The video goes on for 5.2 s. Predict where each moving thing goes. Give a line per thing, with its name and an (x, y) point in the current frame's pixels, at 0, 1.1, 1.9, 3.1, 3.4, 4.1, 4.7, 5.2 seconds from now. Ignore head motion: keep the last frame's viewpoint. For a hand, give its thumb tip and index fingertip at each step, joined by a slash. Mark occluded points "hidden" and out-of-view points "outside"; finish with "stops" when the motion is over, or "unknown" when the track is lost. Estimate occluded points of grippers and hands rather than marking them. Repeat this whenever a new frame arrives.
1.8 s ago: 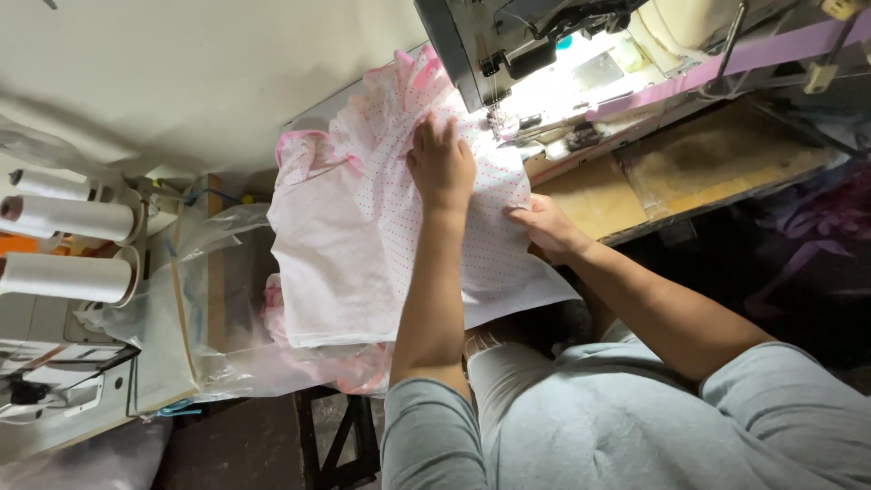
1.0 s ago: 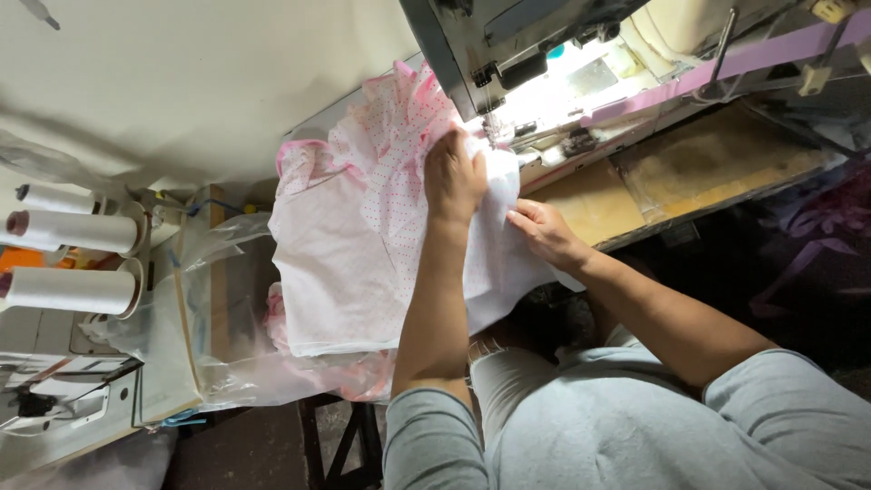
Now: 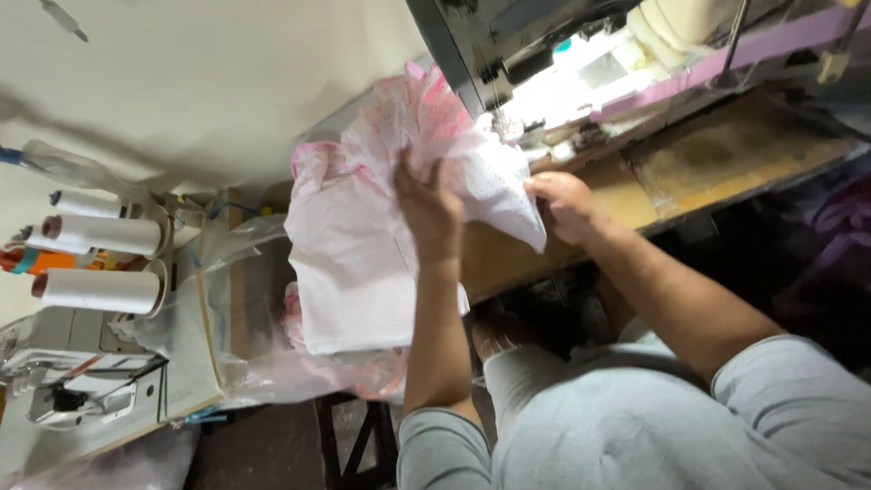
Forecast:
white pink-dotted fabric piece: (470, 170) (441, 163) (445, 143) (426, 160) stops
white pink-dotted fabric piece: (357, 265) (357, 265) (357, 265) (437, 379) (491, 307) (490, 273) (490, 256) (489, 252)
bunch of pink-trimmed fabric: (374, 129) (374, 129) (341, 136) stops
left hand: (445, 169)/(446, 159) (513, 179)/(517, 161) (339, 156)/(321, 122) (405, 387)/(430, 370) (435, 222)/(436, 201) (517, 181)/(508, 159) (493, 180)/(499, 169) (502, 187)/(511, 172)
right hand: (523, 190)/(524, 190) (522, 184)/(520, 193) (537, 230)/(535, 229) (546, 350)/(563, 358) (517, 171)/(511, 184) (521, 202)/(518, 206) (513, 196)/(516, 201) (511, 209)/(512, 214)

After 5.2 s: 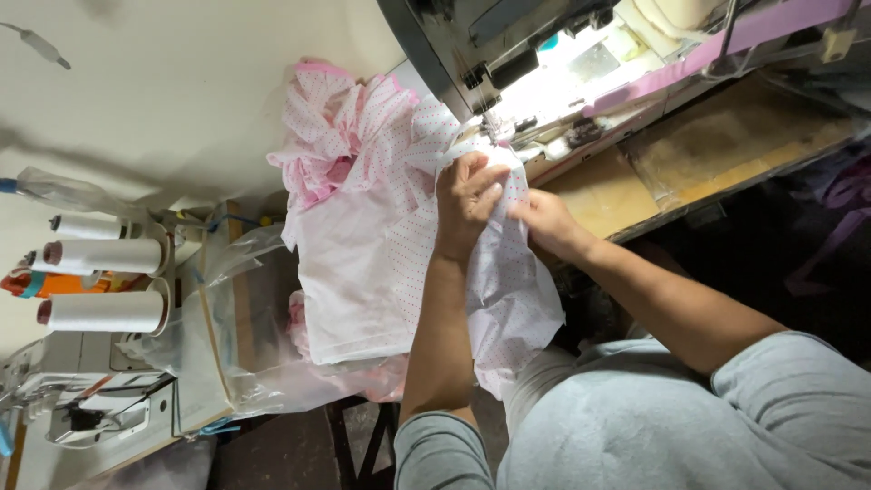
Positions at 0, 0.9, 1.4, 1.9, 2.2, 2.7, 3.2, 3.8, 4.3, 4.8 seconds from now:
white pink-dotted fabric piece: (487, 252) (508, 240) (490, 250) (506, 260) (514, 259) (512, 242) (462, 234) (460, 217) (449, 211) (457, 212)
left hand: (497, 185)/(506, 170) (505, 307)/(501, 293) (471, 324)/(493, 316) (479, 354)/(500, 352) (500, 362)/(512, 347) (457, 328)/(476, 312) (498, 208)/(497, 185) (473, 150)/(447, 131) (504, 178)/(495, 154) (484, 175)/(462, 163)
right hand: (508, 206)/(510, 211) (537, 166)/(522, 192) (545, 201)/(536, 197) (536, 216)/(525, 206) (539, 167)/(521, 188) (554, 204)/(551, 200) (506, 202)/(510, 200) (502, 207)/(504, 207) (506, 208)/(503, 212) (516, 206)/(532, 211)

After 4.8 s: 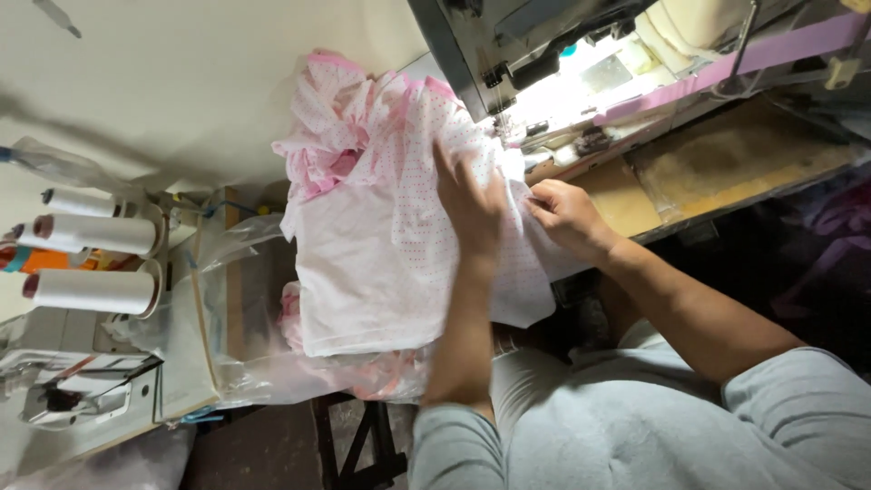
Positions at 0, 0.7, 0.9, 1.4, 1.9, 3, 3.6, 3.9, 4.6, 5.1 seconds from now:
white pink-dotted fabric piece: (470, 204) (443, 165) (441, 162) (427, 135) (420, 146) stops
white pink-dotted fabric piece: (357, 272) (357, 272) (357, 272) (357, 272) (360, 269) (499, 309) (488, 272) (491, 269) (503, 247) (511, 223)
left hand: (497, 171)/(476, 157) (502, 178)/(488, 158) (508, 185)/(501, 159) (484, 129)/(454, 110) (433, 298)/(426, 296) (462, 215)/(463, 194) (522, 180)/(509, 153) (522, 192)/(532, 171) (518, 228)/(520, 213) (466, 250)/(483, 237)
right hand: (526, 204)/(541, 211) (512, 195)/(513, 194) (514, 192)/(516, 193) (526, 188)/(520, 193) (500, 227)/(495, 226) (516, 168)/(516, 177) (522, 188)/(521, 196) (512, 206)/(520, 197) (545, 214)/(548, 216) (560, 191)/(556, 190)

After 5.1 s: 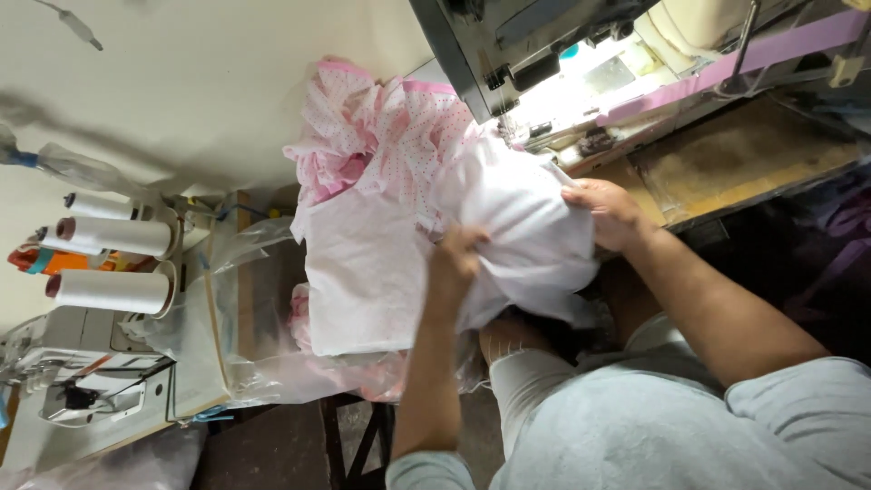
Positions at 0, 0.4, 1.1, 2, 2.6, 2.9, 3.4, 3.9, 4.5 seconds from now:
white pink-dotted fabric piece: (510, 225) (476, 215) (485, 215) (487, 209) (490, 203) (506, 208) (458, 180) (453, 176) (447, 164)
left hand: (467, 251)/(484, 238) (507, 200)/(505, 175) (484, 140)/(463, 121) (518, 185)/(525, 165) (515, 217)/(509, 204) (503, 264)/(510, 255) (518, 181)/(515, 173) (514, 177)/(518, 157) (517, 184)/(524, 168)
right hand: (559, 194)/(556, 193) (516, 196)/(518, 194) (510, 199)/(509, 196) (526, 183)/(521, 194) (526, 191)/(533, 201) (541, 182)/(548, 195) (520, 196)/(525, 197) (521, 202)/(527, 205) (516, 204)/(520, 208)

